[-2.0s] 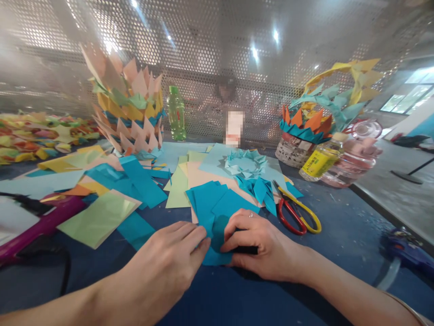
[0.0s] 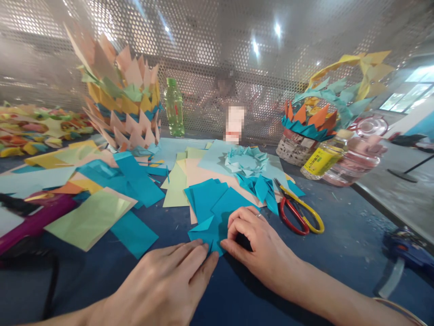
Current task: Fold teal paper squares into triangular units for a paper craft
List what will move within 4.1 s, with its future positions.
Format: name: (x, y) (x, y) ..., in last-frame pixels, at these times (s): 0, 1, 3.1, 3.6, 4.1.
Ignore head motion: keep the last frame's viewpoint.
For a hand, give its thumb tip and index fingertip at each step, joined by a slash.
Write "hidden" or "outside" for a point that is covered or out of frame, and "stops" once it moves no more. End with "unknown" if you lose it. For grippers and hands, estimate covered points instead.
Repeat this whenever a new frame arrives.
teal folded paper square: (212, 234) (213, 233) (221, 241) (222, 249) (218, 244)
left hand: (193, 265)/(220, 261) (201, 272)/(218, 263) (185, 261)/(209, 261) unknown
right hand: (223, 241)/(234, 247) (222, 241)/(232, 248) (239, 236)/(228, 248) (238, 282)/(236, 268) (222, 255)/(235, 256)

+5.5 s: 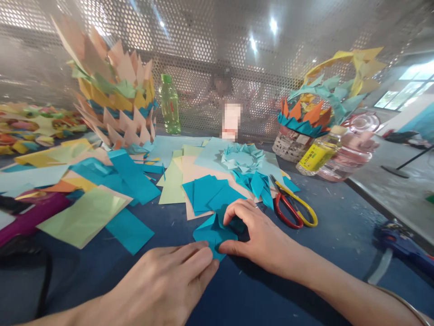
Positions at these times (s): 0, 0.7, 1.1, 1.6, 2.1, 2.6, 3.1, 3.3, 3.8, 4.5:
left hand: (208, 290)/(219, 268) (210, 294)/(211, 283) (207, 289)/(208, 284) (196, 216)/(209, 217) (195, 222)/(214, 225) (200, 251)/(212, 254) (203, 242)/(216, 232) (203, 246)/(218, 236) (207, 246)/(208, 256) (205, 249)/(204, 263)
right hand: (218, 248)/(227, 228) (234, 241)/(228, 217) (236, 235)/(227, 219) (227, 227)/(223, 222) (229, 228)/(227, 227) (232, 246)/(218, 249) (235, 232)/(231, 252) (235, 232)/(232, 254) (219, 252)/(214, 247) (216, 259)/(218, 265)

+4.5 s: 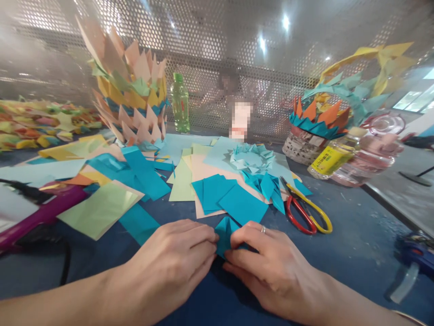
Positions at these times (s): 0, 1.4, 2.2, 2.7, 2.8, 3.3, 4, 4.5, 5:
teal folded paper square: (224, 236) (224, 236) (224, 237) (229, 241) (229, 241) (229, 239) (232, 242) (233, 249) (240, 266)
left hand: (217, 249)/(215, 262) (209, 240)/(207, 252) (205, 234)/(212, 247) (201, 239)/(213, 258) (198, 247)/(213, 262) (198, 259)/(208, 270) (207, 244)/(215, 260) (223, 255)/(218, 260) (225, 270)/(227, 270)
right hand: (227, 259)/(229, 265) (230, 244)/(241, 255) (234, 247)/(237, 247) (245, 255)/(233, 241) (247, 256)/(235, 241) (237, 251)/(233, 234) (234, 226)/(230, 220) (227, 226)/(229, 224) (240, 250)/(228, 242)

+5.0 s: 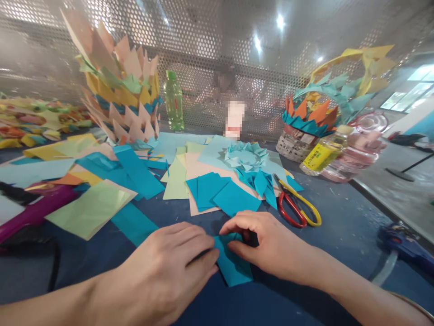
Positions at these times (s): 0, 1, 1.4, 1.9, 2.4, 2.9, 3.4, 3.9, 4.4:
teal folded paper square: (232, 260) (228, 263) (228, 265) (228, 265) (230, 264) (228, 266) (229, 269) (231, 265) (233, 262)
left hand: (217, 263)/(219, 264) (214, 257)/(212, 263) (211, 255)/(211, 262) (208, 268)/(214, 260) (208, 269)/(214, 262) (206, 266)/(210, 269) (215, 277)/(217, 262) (211, 272)/(216, 268) (209, 270)/(214, 267)
right hand: (233, 245)/(221, 238) (229, 240)/(219, 249) (230, 244)/(220, 252) (231, 246)/(223, 253) (234, 243)/(220, 247) (230, 249)/(226, 254) (233, 248)/(224, 256) (245, 259)/(229, 258) (255, 261)/(251, 269)

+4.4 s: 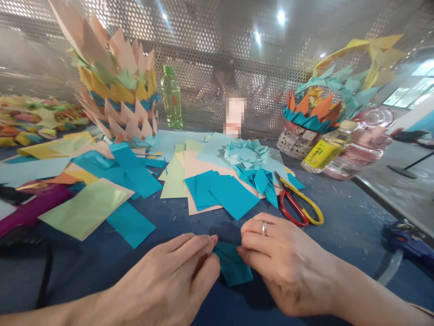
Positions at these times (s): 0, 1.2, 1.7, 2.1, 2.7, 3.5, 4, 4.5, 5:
teal folded paper square: (231, 263) (225, 266) (220, 243) (223, 240) (224, 238) (225, 236) (223, 238) (224, 240) (223, 233)
right hand: (255, 261)/(250, 270) (233, 248)/(239, 254) (223, 261)/(226, 249) (230, 252)/(236, 260) (229, 250)/(238, 253) (235, 249)/(241, 245) (236, 246)/(233, 235) (237, 246)/(231, 235) (225, 232)/(229, 232)

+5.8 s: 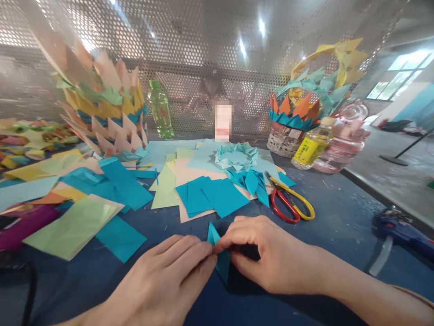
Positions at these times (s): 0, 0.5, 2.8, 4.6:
left hand: (202, 268)/(217, 265) (208, 281)/(220, 285) (223, 310)/(227, 292) (211, 301)/(231, 305)
right hand: (238, 253)/(213, 262) (229, 260)/(223, 272) (218, 260)/(221, 247) (216, 240)/(213, 230)

